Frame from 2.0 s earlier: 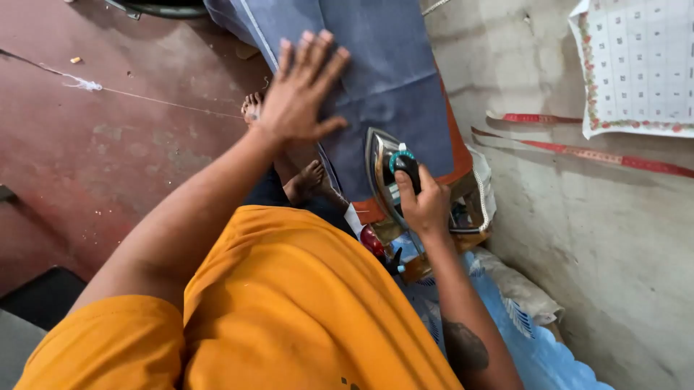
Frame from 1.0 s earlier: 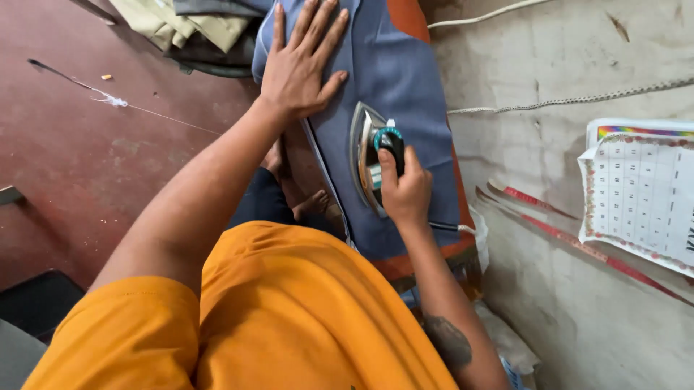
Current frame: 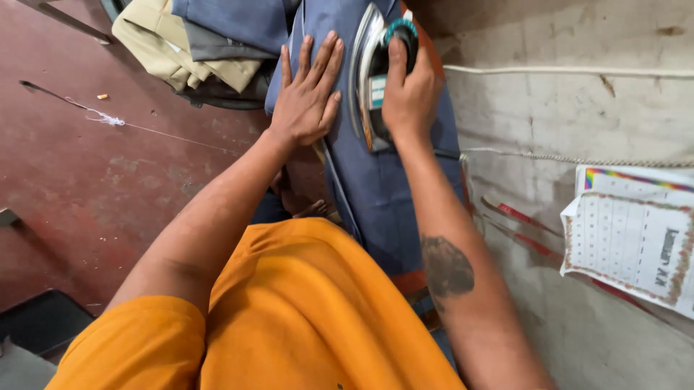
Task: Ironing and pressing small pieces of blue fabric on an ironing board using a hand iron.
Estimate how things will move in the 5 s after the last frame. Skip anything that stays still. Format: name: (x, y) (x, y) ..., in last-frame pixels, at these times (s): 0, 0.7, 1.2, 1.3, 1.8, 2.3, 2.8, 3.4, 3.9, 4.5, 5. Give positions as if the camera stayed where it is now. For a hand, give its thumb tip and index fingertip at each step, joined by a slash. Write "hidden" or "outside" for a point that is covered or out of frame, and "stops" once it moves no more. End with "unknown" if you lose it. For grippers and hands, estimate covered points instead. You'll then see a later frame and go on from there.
steel iron with black handle and teal dial: (384, 78) (386, 165) (381, 81) (381, 69) (379, 55) (387, 193) (381, 141) (380, 38) (376, 101) (396, 270) (443, 339)
blue fabric garment panel: (352, 152) (356, 113) (346, 123) (346, 125) (360, 145) (374, 114) (351, 104) (359, 132) (341, 137) (388, 150) (383, 180)
left hand: (341, 89)/(341, 46) (344, 74)/(348, 22) (343, 66)/(346, 15) (345, 65)/(345, 17) (343, 63)/(341, 16) (336, 75)/(341, 21) (338, 70)/(342, 16) (342, 66)/(343, 10) (334, 73)/(334, 17) (334, 74)/(324, 78) (405, 252)/(421, 217)
right hand: (397, 45)/(409, 24) (397, 156)/(394, 156) (396, 52)/(393, 67) (398, 36)/(400, 23) (394, 18)/(390, 22) (397, 193)/(395, 197) (395, 132)/(395, 147) outside/(401, 20) (390, 77)/(390, 82) (404, 274)/(398, 262) (453, 335)/(449, 347)

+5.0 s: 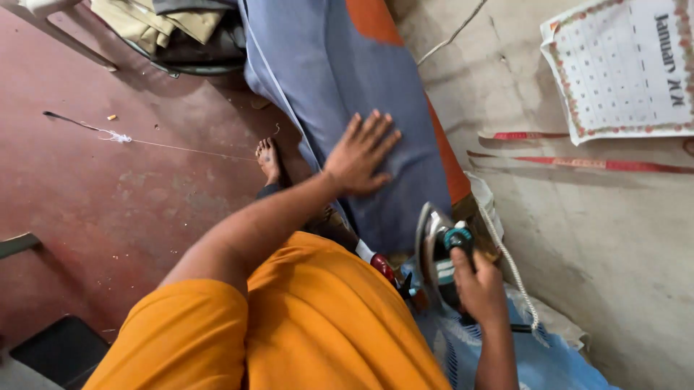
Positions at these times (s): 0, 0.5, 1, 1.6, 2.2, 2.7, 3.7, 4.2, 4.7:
steel iron with black handle and teal dial: (447, 260) (388, 171) (337, 79) (326, 11) (345, 127) (327, 35) (342, 122) (333, 62) (332, 64)
blue fabric garment panel: (352, 97) (348, 137) (308, 91) (330, 111) (312, 72) (326, 111) (315, 61) (298, 58) (296, 49)
left hand: (391, 179)/(401, 133) (324, 76)/(315, 31) (299, 23)/outside (294, 13)/outside (288, 14)/outside (293, 7)/outside (284, 9)/outside stops
right hand: (456, 251)/(456, 271) (393, 163)/(394, 171) (340, 62)/(347, 75) outside/(338, 1) (345, 121)/(350, 130) (338, 13)/(339, 30) (342, 113)/(347, 119) (343, 51)/(344, 81) (341, 52)/(343, 87)

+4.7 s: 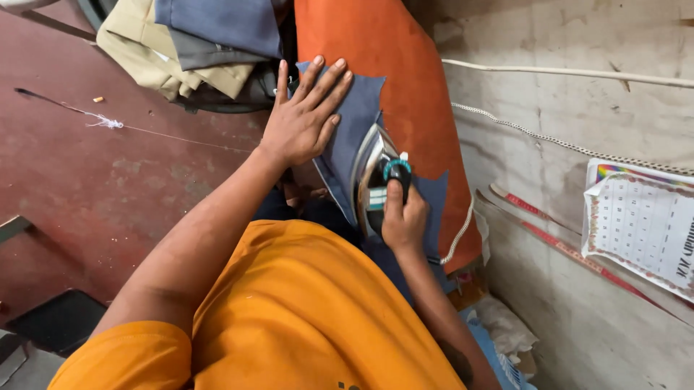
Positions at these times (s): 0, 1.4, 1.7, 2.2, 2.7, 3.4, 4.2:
steel iron with black handle and teal dial: (383, 184) (375, 171) (380, 133) (377, 222) (379, 183) (389, 113) (382, 233)
blue fabric garment panel: (347, 163) (339, 170) (371, 218) (356, 162) (345, 156) (381, 203) (360, 173)
left hand: (340, 114)/(352, 75) (338, 115)/(349, 76) (339, 113)/(351, 75) (341, 121)/(347, 78) (347, 116)/(351, 71) (347, 106)/(358, 68) (349, 130)/(348, 76)
right hand: (396, 184)/(389, 203) (389, 164)/(381, 174) (399, 113)/(385, 136) (379, 224)/(380, 234) (396, 184)/(383, 206) (410, 86)/(398, 121) (384, 238)/(388, 251)

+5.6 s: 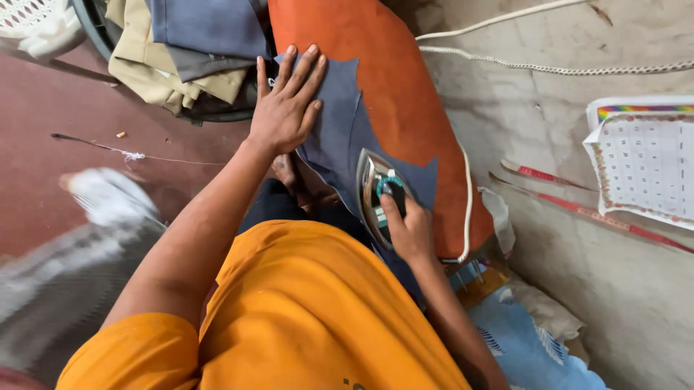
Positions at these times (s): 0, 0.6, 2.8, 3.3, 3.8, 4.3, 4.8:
steel iron with black handle and teal dial: (384, 198) (366, 133) (476, 292) stops
blue fabric garment panel: (347, 146) (327, 135) hidden hidden (559, 196) (402, 143) (398, 131)
right hand: (385, 195)/(390, 211) (380, 108)/(371, 152) (492, 285)/(486, 286) (476, 229)/(477, 231) (580, 349)/(579, 344) (371, 243)/(368, 247) (367, 239)/(404, 222)

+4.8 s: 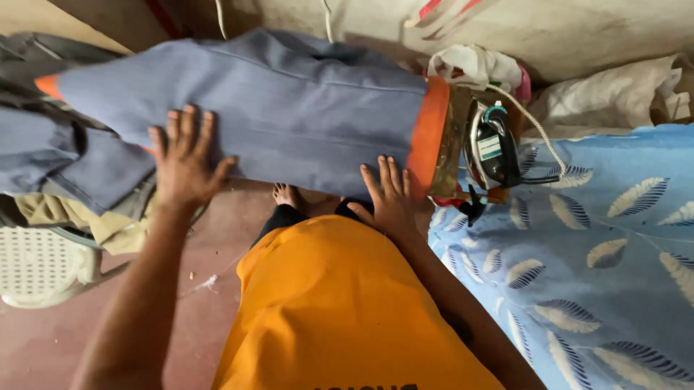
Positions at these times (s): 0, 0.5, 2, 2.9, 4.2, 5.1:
steel iron with black handle and teal dial: (492, 146) (489, 140) (369, 158) (251, 133) (294, 148) (224, 123)
blue fabric garment panel: (276, 114) (284, 114) (286, 117) (215, 90) (230, 107) (177, 77)
left hand: (237, 160)/(214, 115) (354, 179)/(346, 142) (285, 151)/(259, 123) (194, 132)/(156, 109) (145, 128)/(140, 146) (149, 128)/(142, 112)
right hand: (352, 204)/(365, 165) (480, 153)/(500, 130) (367, 159)/(398, 158) (239, 137)/(266, 128) (282, 154)/(306, 152) (204, 122)/(232, 119)

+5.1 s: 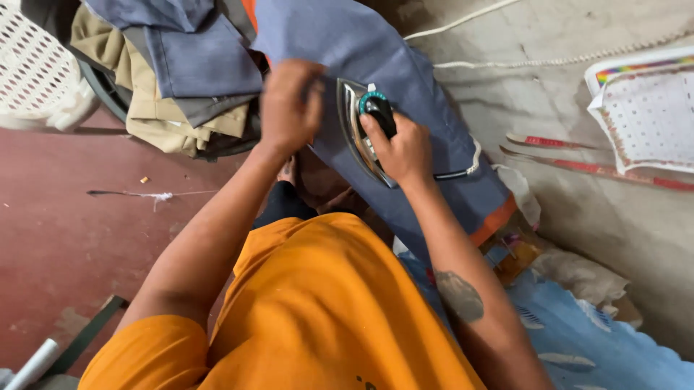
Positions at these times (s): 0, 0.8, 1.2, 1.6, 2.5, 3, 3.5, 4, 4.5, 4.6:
steel iron with black handle and teal dial: (369, 128) (387, 157) (399, 185) (404, 189) (408, 178) (450, 258) (430, 216) (430, 216) (411, 186) (428, 208)
blue fabric garment panel: (374, 70) (382, 94) (391, 118) (387, 125) (393, 112) (375, 124) (384, 112) (392, 120) (383, 108) (379, 115)
left hand: (312, 87)/(318, 70) (350, 130)/(359, 75) (354, 144)/(388, 114) (355, 148)/(393, 104) (349, 159)/(390, 78) (330, 148)/(359, 65) (391, 195)/(419, 143) (388, 160)/(391, 111) (358, 122)/(342, 69) (357, 123)/(341, 72)
right hand: (367, 123)/(378, 130) (383, 153)/(394, 163) (395, 191)/(407, 207) (400, 193)/(411, 205) (409, 172)/(413, 192) (449, 265)/(460, 287) (426, 222)/(436, 235) (426, 220)/(442, 236) (409, 188)/(416, 201) (424, 208)/(431, 228)

